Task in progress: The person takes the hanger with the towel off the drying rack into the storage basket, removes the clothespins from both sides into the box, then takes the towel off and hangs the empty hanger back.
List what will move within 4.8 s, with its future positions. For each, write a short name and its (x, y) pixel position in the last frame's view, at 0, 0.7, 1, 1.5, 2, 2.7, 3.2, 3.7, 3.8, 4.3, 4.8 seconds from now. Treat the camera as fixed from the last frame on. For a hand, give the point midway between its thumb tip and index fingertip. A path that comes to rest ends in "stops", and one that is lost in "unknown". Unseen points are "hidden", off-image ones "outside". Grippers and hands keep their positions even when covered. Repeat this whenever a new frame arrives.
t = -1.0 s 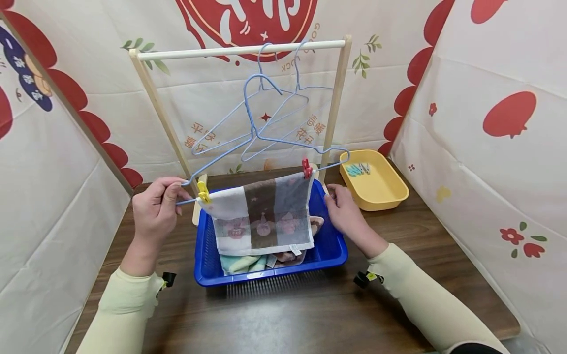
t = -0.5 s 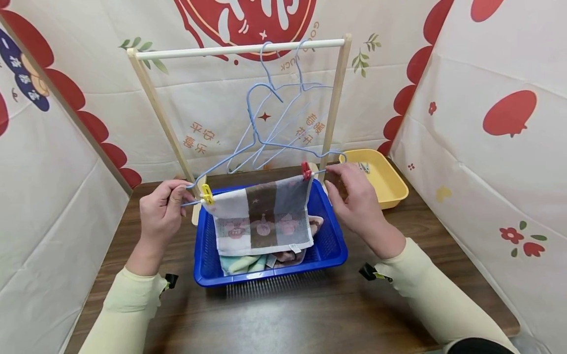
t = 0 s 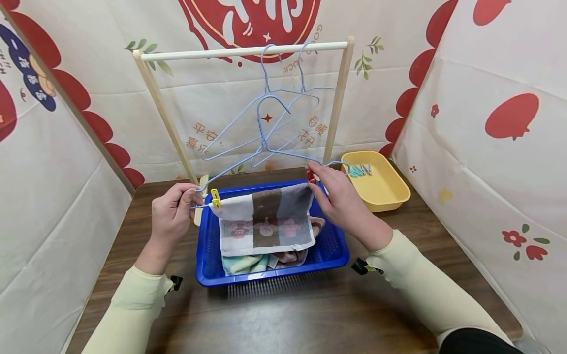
red clothespin: (310, 176) (309, 179) (310, 180) (326, 169) (363, 147) (370, 160) hidden hidden hidden (357, 179) (357, 179)
right hand: (317, 176) (315, 182) (317, 181) (338, 163) (366, 139) (380, 166) (370, 181) (367, 179) (367, 179) (368, 174) (364, 156)

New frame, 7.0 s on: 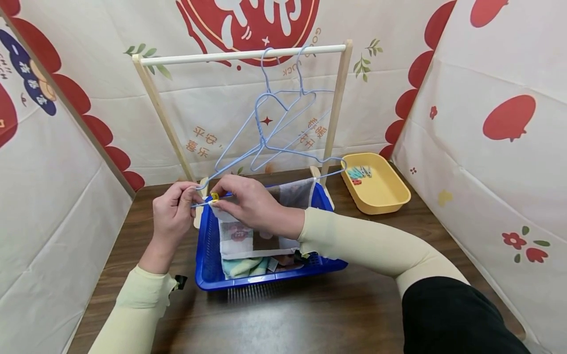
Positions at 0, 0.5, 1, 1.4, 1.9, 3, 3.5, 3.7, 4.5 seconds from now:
white, brown and grey striped towel: (265, 234) (264, 234) (264, 230) (263, 222) (262, 218) stops
yellow clothespin: (215, 197) (215, 197) (221, 185) (248, 173) (310, 140) (354, 142) (365, 160) (367, 165) hidden
right hand: (223, 200) (223, 200) (228, 190) (255, 178) (317, 142) (363, 144) (375, 165) (379, 170) (381, 179)

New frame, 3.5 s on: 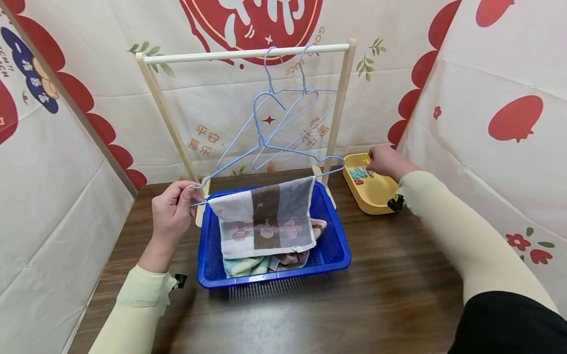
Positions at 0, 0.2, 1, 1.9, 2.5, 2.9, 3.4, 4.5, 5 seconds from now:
yellow clothespin: (368, 160) (370, 165) hidden hidden (369, 182) stops
right hand: (377, 165) (381, 170) (383, 179) (380, 184) (375, 164) (360, 136) (291, 177) (272, 188) (273, 182)

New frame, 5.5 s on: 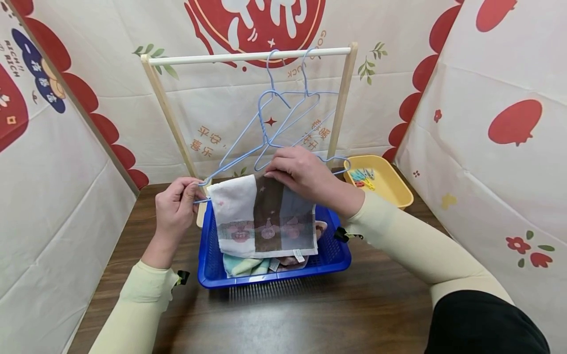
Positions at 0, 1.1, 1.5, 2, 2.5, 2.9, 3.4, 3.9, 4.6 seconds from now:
white, brown and grey striped towel: (267, 214) (271, 183) (277, 171) (295, 161) (311, 184) (301, 204) (276, 219) (273, 222) (272, 217)
right hand: (275, 175) (288, 130) (301, 110) (321, 94) (332, 106) (306, 153) (290, 194) (282, 219) (289, 236)

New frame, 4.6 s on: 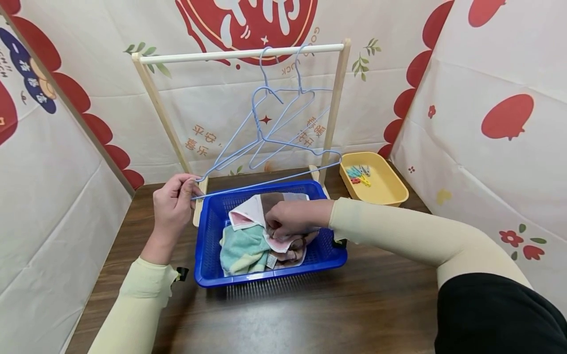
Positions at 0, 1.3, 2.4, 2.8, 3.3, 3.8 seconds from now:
blue wire hanger: (263, 148) (257, 148) (168, 118) (138, 101) (185, 89) (211, 108)
left hand: (206, 179) (201, 180) (104, 168) (79, 161) (129, 134) (164, 145)
right hand: (285, 234) (326, 196) stops

